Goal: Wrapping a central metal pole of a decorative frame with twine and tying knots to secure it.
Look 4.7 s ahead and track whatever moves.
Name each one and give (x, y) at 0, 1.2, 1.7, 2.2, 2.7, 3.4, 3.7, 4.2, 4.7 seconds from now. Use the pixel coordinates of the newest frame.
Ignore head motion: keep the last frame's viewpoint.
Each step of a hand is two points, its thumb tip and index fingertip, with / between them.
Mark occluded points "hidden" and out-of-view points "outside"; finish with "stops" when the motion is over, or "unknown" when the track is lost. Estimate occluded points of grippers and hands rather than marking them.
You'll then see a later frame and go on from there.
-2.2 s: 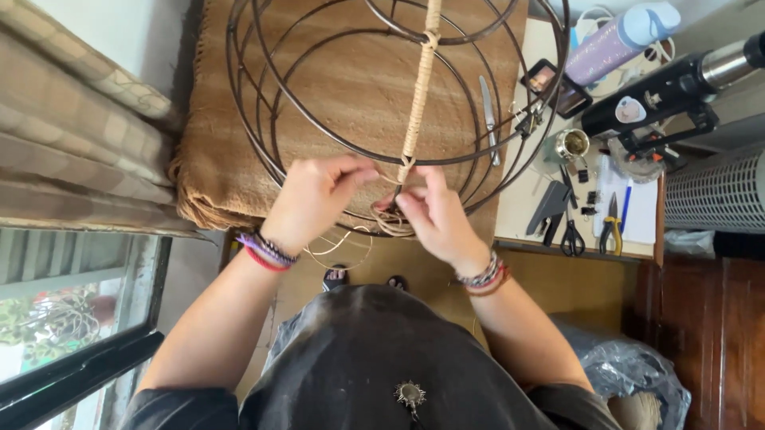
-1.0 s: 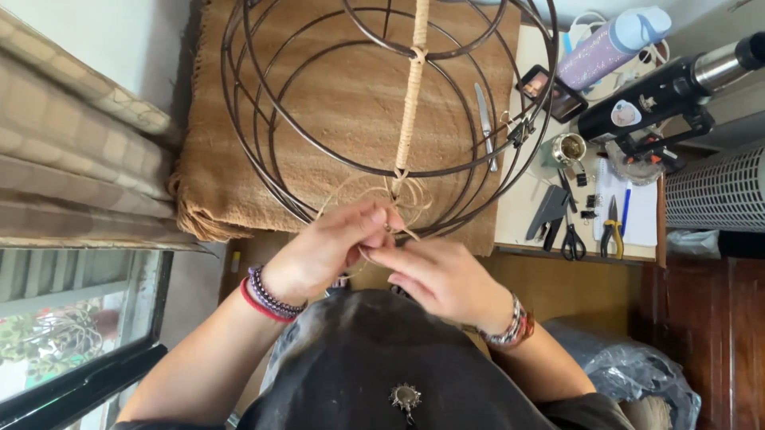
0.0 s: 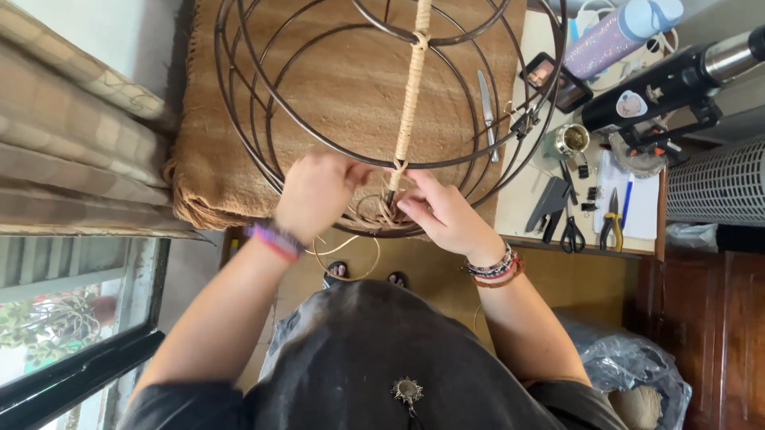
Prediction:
beige twine: (378, 213) (389, 229) (379, 233) (396, 217) (398, 214) (397, 220) (392, 219) (386, 231) (385, 238)
black binder clip: (525, 121) (525, 121) (525, 121) (525, 121) (455, 161) (451, 166) (458, 170) (417, 199) (393, 195)
left hand: (363, 167)/(355, 185) (381, 202)/(412, 208) (392, 194)/(392, 217) (392, 197)/(391, 202) (393, 195)/(391, 204) (390, 197)/(386, 210) (387, 195)/(385, 212) (381, 189)/(378, 208) (379, 189)/(374, 212)
right hand: (403, 205)/(397, 171) (385, 253)/(371, 234) (400, 265)/(381, 253) (521, 130)/(521, 87) (468, 182)/(449, 145) (455, 178)/(445, 142) (474, 176)/(473, 163) (429, 207)/(431, 199) (403, 201)/(413, 193)

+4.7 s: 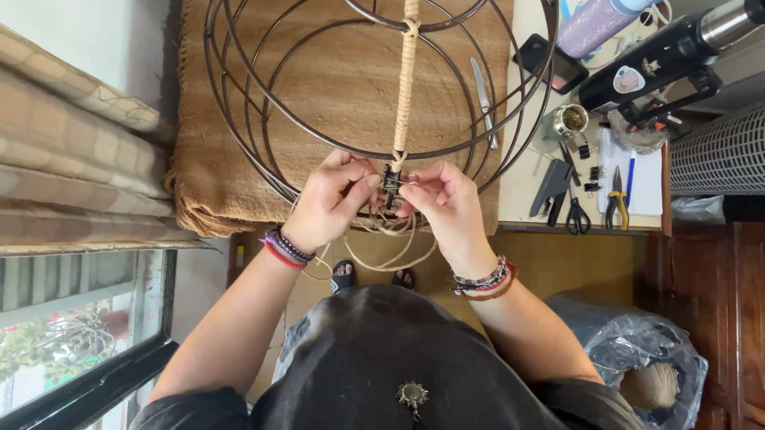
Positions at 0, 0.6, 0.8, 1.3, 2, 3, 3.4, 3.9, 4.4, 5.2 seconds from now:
beige twine: (387, 227) (382, 215) (385, 215) (389, 221) (388, 215) (379, 212) (379, 214) (375, 214) (377, 208) (384, 204)
left hand: (377, 179)/(374, 202) (361, 165)/(358, 167) (387, 168)/(384, 165) (430, 262)/(445, 259) (371, 285)/(370, 292) (418, 270)/(438, 263) (407, 273)/(436, 254) (385, 255)/(412, 252) (337, 198)/(329, 199) (357, 189)/(359, 182)
right hand: (403, 189)/(412, 181) (419, 171)/(405, 161) (423, 189)/(416, 163) (406, 308)/(404, 304) (414, 281)/(389, 269) (394, 278)/(392, 269) (394, 314)/(396, 310) (402, 293)/(411, 298) (408, 190)/(406, 188) (396, 181)/(394, 187)

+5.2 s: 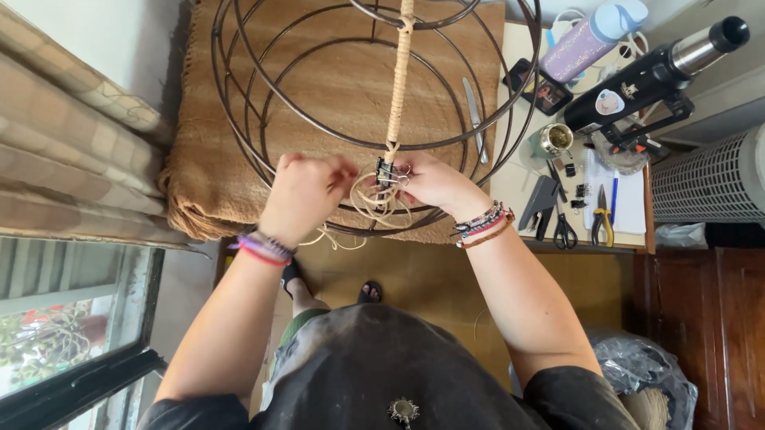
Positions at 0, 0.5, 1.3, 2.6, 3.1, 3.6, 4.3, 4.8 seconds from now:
left hand: (351, 184)/(354, 178) (378, 240)/(382, 247) (404, 303)/(403, 314) (341, 222)/(338, 220) (357, 202)/(360, 197) (392, 276)/(390, 272) (404, 269)/(397, 274) (395, 243)/(416, 225)
right hand: (389, 179)/(387, 185) (404, 276)/(396, 272) (412, 260)/(388, 259) (440, 211)/(428, 205) (403, 211)/(396, 210) (414, 243)/(385, 245) (410, 272)/(389, 262) (385, 296)/(390, 310)

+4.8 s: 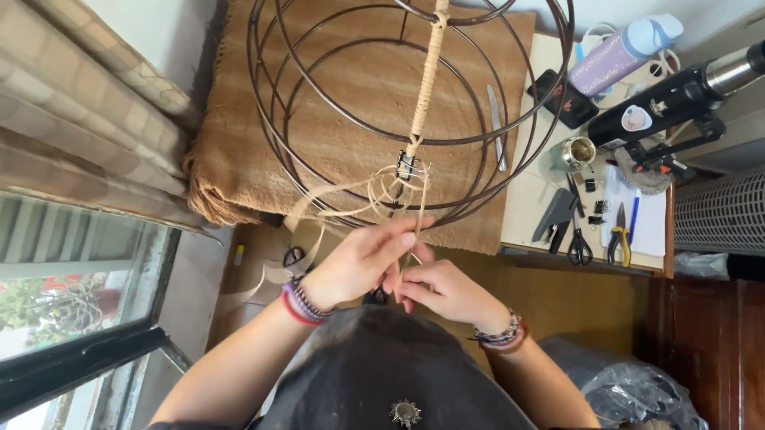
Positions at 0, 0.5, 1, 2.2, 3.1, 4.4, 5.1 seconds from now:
beige twine: (388, 201) (381, 199) (383, 199) (380, 195) (382, 201) (370, 192) (391, 195)
left hand: (409, 236)/(430, 221) (397, 264)/(398, 263) (392, 251)/(404, 245) (392, 239)/(398, 228) (402, 271)/(403, 265) (387, 226)/(380, 217) (423, 230)/(445, 230)
right hand: (393, 288)/(397, 303) (489, 231)/(482, 270) (433, 265)/(422, 273) (452, 255)/(446, 277) (429, 249)/(408, 240) (416, 251)/(406, 236) (394, 295)/(396, 298)

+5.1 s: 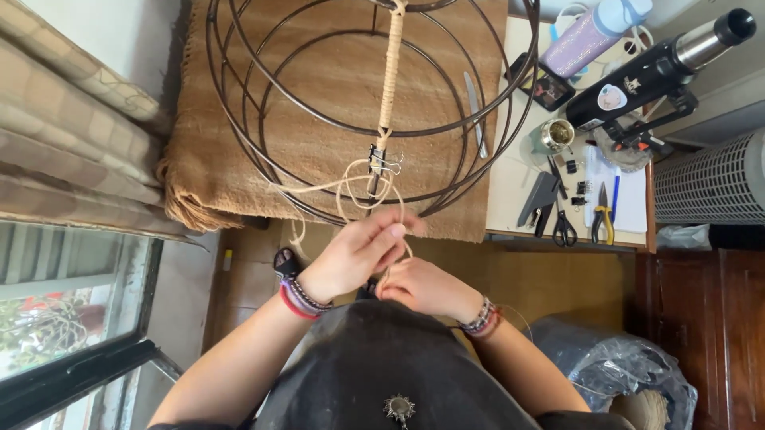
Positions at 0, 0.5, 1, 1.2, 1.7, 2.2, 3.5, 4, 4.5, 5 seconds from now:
beige twine: (365, 193) (352, 195) (343, 192) (349, 182) (349, 199) (340, 173) (362, 200) (357, 196) (362, 200) (361, 191)
left hand: (397, 227)/(420, 225) (384, 252)/(400, 258) (366, 283)/(364, 286) (372, 229)/(400, 218) (364, 289)/(365, 299) (375, 199)/(363, 202) (402, 275)/(410, 275) (366, 276)/(370, 279) (388, 263)/(393, 253) (376, 223)/(376, 206)
right hand: (375, 294)/(378, 297) (386, 270)/(385, 269) (425, 234)/(393, 233) (397, 284)/(398, 294) (401, 254)/(378, 238) (423, 231)/(405, 228) (402, 252)/(383, 255) (442, 235)/(416, 247) (432, 242)/(415, 267) (412, 224)/(405, 214)

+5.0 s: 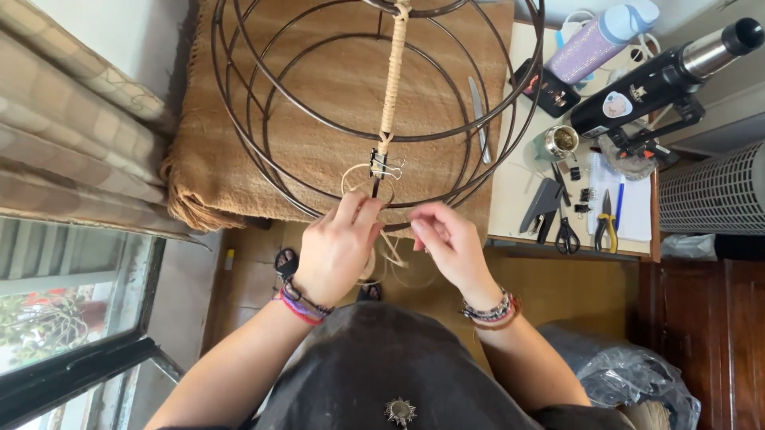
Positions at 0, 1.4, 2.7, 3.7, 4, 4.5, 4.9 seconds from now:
beige twine: (365, 191) (364, 192) (345, 214) (351, 241) (339, 227) (385, 157) (353, 194)
black binder clip: (379, 165) (379, 165) (379, 165) (383, 162) (380, 157) (510, 105) (506, 101)
left hand: (378, 223)/(379, 206) (394, 201)/(415, 211) (397, 251)/(411, 242) (358, 181)/(351, 143) (370, 162)/(368, 161) (376, 165)/(383, 163) (352, 169)/(361, 173)
right hand: (415, 225)/(409, 215) (376, 289)/(399, 296) (431, 258)/(416, 262) (399, 185)/(408, 157) (393, 171)/(398, 161) (522, 118)/(507, 125) (480, 134)/(455, 114)

